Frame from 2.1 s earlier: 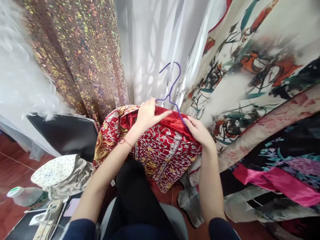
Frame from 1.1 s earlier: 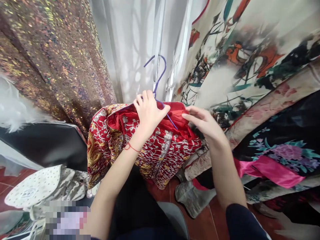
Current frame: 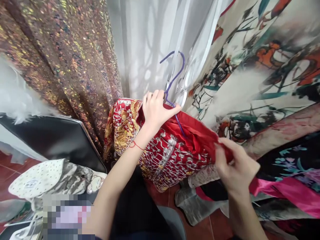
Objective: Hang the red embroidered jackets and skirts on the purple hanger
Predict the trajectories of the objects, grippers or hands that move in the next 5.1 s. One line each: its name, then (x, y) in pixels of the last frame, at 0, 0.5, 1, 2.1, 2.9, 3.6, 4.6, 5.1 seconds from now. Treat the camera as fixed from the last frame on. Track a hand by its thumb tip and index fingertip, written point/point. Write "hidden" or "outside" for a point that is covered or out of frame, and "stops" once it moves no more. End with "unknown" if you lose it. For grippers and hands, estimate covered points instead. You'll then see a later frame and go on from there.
red jacket with gold embroidery: (125, 127) (123, 132) (125, 132) (130, 127) (132, 134) (159, 140) (169, 143) (161, 140)
red skirt with silver embroidery: (167, 153) (168, 151) (173, 157) (165, 151) (172, 167) (159, 142) (155, 123) (155, 123)
left hand: (177, 103)/(165, 98) (184, 101)/(166, 97) (177, 130)/(171, 127) (203, 150)/(187, 137) (202, 155)/(183, 146) (195, 155)/(191, 148) (171, 138)/(167, 134) (163, 158)/(156, 159)
right hand: (211, 143)/(209, 138) (217, 153)/(216, 155) (212, 151)/(209, 150) (225, 147)/(222, 147) (248, 182)/(242, 192) (198, 163)/(191, 160) (220, 144)/(230, 154) (201, 159)/(206, 157)

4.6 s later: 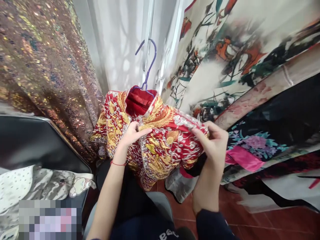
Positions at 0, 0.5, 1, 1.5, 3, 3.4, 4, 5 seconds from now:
red jacket with gold embroidery: (150, 133) (144, 132) (140, 132) (141, 132) (145, 130) (143, 128) (145, 128) (147, 129)
purple hanger: (146, 83) (144, 82) (146, 82) (150, 80) (154, 78) (154, 76) (152, 80) (130, 91)
left hand: (152, 129)/(149, 126) (147, 150)/(141, 152) (132, 131)/(134, 135) (122, 143)/(118, 143) (138, 149)/(138, 150) (131, 147)/(131, 148) (135, 172)/(134, 177) (139, 177)/(135, 185)
right hand: (191, 129)/(199, 136) (178, 144)/(183, 142) (170, 143)/(176, 149) (147, 152)/(145, 150) (143, 159)/(142, 161) (140, 158)/(139, 156) (141, 177)/(143, 176) (143, 180)/(144, 176)

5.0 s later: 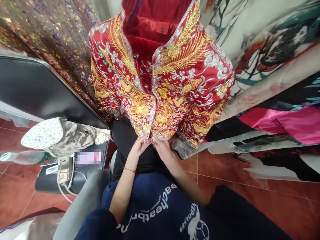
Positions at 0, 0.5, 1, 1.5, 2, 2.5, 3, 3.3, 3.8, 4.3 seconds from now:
purple hanger: (136, 10) (137, 10) outside outside outside outside (140, 5) (139, 7) (139, 10) outside
left hand: (149, 134)/(145, 140) (149, 135)/(144, 141) (150, 135)/(147, 140) (149, 135)/(146, 140) (152, 136)/(150, 140) (154, 136)/(153, 138) (155, 136)/(152, 142) (157, 137)/(154, 142) (157, 139)/(156, 134) (155, 138)/(156, 138)
right hand: (153, 137)/(154, 134) (152, 138)/(153, 134) (152, 137)/(151, 130) (152, 137)/(153, 129) (154, 136)/(155, 131) (155, 135)/(156, 136) (157, 142)/(160, 149) (158, 136)/(157, 142) (156, 137)/(160, 141) (156, 134)/(160, 139)

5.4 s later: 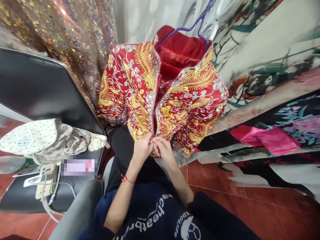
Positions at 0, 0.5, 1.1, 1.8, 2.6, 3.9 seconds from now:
purple hanger: (202, 17) (200, 18) (200, 17) (193, 19) (200, 12) (196, 19)
left hand: (153, 140)/(152, 143) (152, 137)/(152, 137) (157, 111)/(156, 112) (155, 109)/(152, 113) (165, 60)/(162, 62) (138, 41)/(119, 58)
right hand: (154, 138)/(151, 143) (161, 110)/(157, 117) (167, 97)/(160, 104) (163, 79)/(161, 97) (163, 80)/(164, 97) (206, 71)/(202, 80)

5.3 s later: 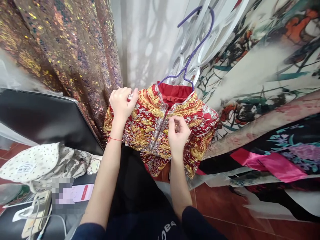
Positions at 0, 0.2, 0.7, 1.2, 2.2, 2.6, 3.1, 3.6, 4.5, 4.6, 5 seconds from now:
red jacket with gold embroidery: (161, 125) (161, 126) (162, 127) (162, 127) (162, 121) (161, 122) (163, 120) (165, 120) (167, 125) stops
left hand: (137, 89)/(129, 102) (137, 89)/(129, 102) (137, 91)/(129, 103) (137, 91)/(128, 103) (145, 129)/(140, 125) (152, 137)/(147, 141) (147, 147)/(145, 149) (144, 143)/(144, 147) (108, 166)/(107, 166) (101, 175)/(95, 176) (93, 179)/(85, 179)
right hand: (172, 119)/(170, 121) (169, 119)/(166, 118) (172, 124)/(167, 117) (170, 109)/(160, 116) (156, 133)/(154, 141) (151, 144)/(150, 150) (146, 150)/(145, 156) unknown

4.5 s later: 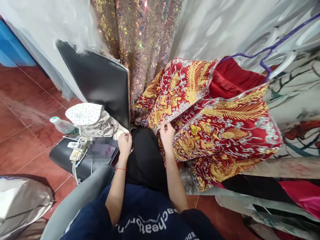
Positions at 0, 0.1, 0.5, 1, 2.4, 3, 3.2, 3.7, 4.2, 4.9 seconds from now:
red jacket with gold embroidery: (202, 117) (206, 117) (205, 116) (207, 117) (227, 149) (237, 167) (290, 193) (220, 140) (207, 141) (175, 150)
red skirt with silver embroidery: (187, 119) (187, 119) (187, 119) (182, 116) (186, 120) (194, 124) (194, 122) (187, 107) (187, 107) (191, 109)
purple hanger: (271, 49) (271, 49) (271, 49) (271, 49) (263, 46) (267, 42) stops
left hand: (131, 136)/(130, 136) (123, 141)/(118, 140) (117, 141)/(111, 139) (159, 107)/(159, 103) (176, 68)/(170, 73) (175, 64)/(167, 70) (174, 64)/(166, 70) (178, 94)/(175, 71) (174, 118)/(177, 114) (145, 135)/(140, 138)
right hand: (162, 122)/(160, 126) (161, 123)/(159, 127) (162, 123)/(160, 128) (157, 127)/(153, 126) (258, 107)/(245, 110) outside/(293, 159) outside (210, 112)/(209, 111) (199, 128)/(196, 119) (240, 135)/(236, 124)

